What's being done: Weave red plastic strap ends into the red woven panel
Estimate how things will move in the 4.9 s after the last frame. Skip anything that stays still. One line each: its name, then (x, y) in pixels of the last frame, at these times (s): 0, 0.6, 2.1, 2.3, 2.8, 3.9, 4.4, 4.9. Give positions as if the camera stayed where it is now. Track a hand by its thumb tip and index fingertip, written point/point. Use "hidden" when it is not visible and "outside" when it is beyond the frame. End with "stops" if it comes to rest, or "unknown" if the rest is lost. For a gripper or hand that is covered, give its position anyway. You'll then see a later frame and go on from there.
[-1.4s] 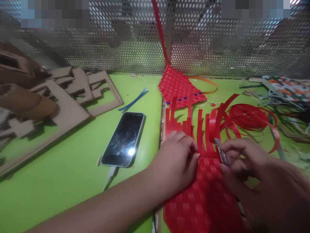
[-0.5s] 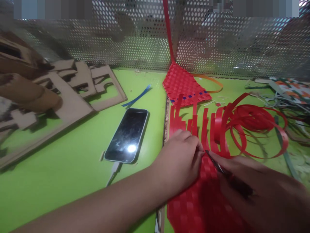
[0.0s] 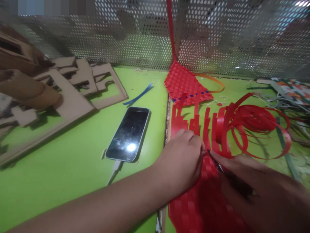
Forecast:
left hand: (201, 152)/(200, 156) (200, 154)/(200, 157) (201, 151)/(199, 156) (200, 153)/(200, 155) (200, 153)/(200, 156) (192, 156)/(200, 157) stops
right hand: (225, 174)/(215, 170) (224, 176)/(216, 175) (225, 182)/(213, 175) (226, 179)/(215, 172) (226, 180)/(218, 182) (224, 171)/(216, 171) (224, 175)/(213, 171) (225, 173)/(217, 176)

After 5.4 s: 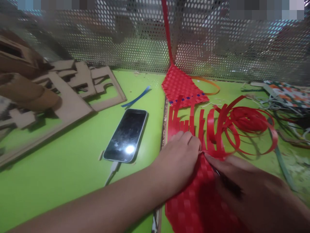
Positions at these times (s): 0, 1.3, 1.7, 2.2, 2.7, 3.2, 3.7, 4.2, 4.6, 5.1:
slim metal craft knife: (221, 175) (222, 176) (221, 177) (221, 179) (234, 161) (241, 155) (253, 171) (272, 196) (272, 196) hidden
left hand: (191, 152)/(195, 157) (196, 156)/(196, 157) (193, 156)/(196, 159) (193, 153)/(195, 157) (197, 152)/(196, 156) (193, 136)/(195, 142) (198, 154)/(197, 149) (192, 152)/(196, 155) (195, 149)/(196, 153) (186, 137)/(188, 140)
right hand: (219, 175)/(207, 169) (222, 177)/(207, 171) (219, 178)/(205, 169) (220, 183)/(201, 169) (236, 163)/(221, 144) (231, 150)/(220, 139) (205, 144)/(205, 150) (210, 158)/(211, 159) (208, 159)/(208, 160) (206, 156)/(195, 150)

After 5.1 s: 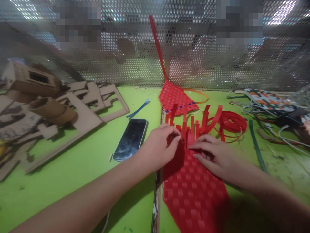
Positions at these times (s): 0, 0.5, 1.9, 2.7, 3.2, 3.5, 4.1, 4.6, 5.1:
left hand: (178, 139)/(180, 142) (175, 163)/(170, 156) (173, 161)/(173, 156) (185, 170)/(173, 150) (184, 169)/(172, 150) (185, 165)/(178, 145) (185, 164)/(180, 149) (169, 141)/(165, 137) (175, 149)/(167, 150)
right hand: (195, 154)/(188, 150) (197, 185)/(189, 151) (205, 170)/(201, 151) (202, 175)/(197, 146) (202, 174)/(196, 148) (202, 173)/(194, 147) (203, 172)/(196, 147) (203, 151)/(214, 153) (204, 145)/(210, 146)

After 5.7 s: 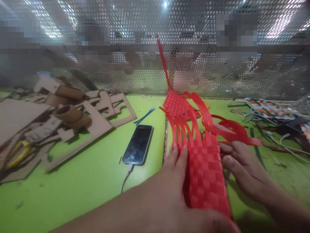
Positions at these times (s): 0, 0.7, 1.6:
large red woven panel with loose strap ends: (201, 172) (198, 175) (191, 162)
left hand: (217, 224)/(184, 145) outside/(202, 159) (199, 210)/(199, 155)
right hand: (220, 157)/(211, 152) (219, 150)/(213, 126) outside

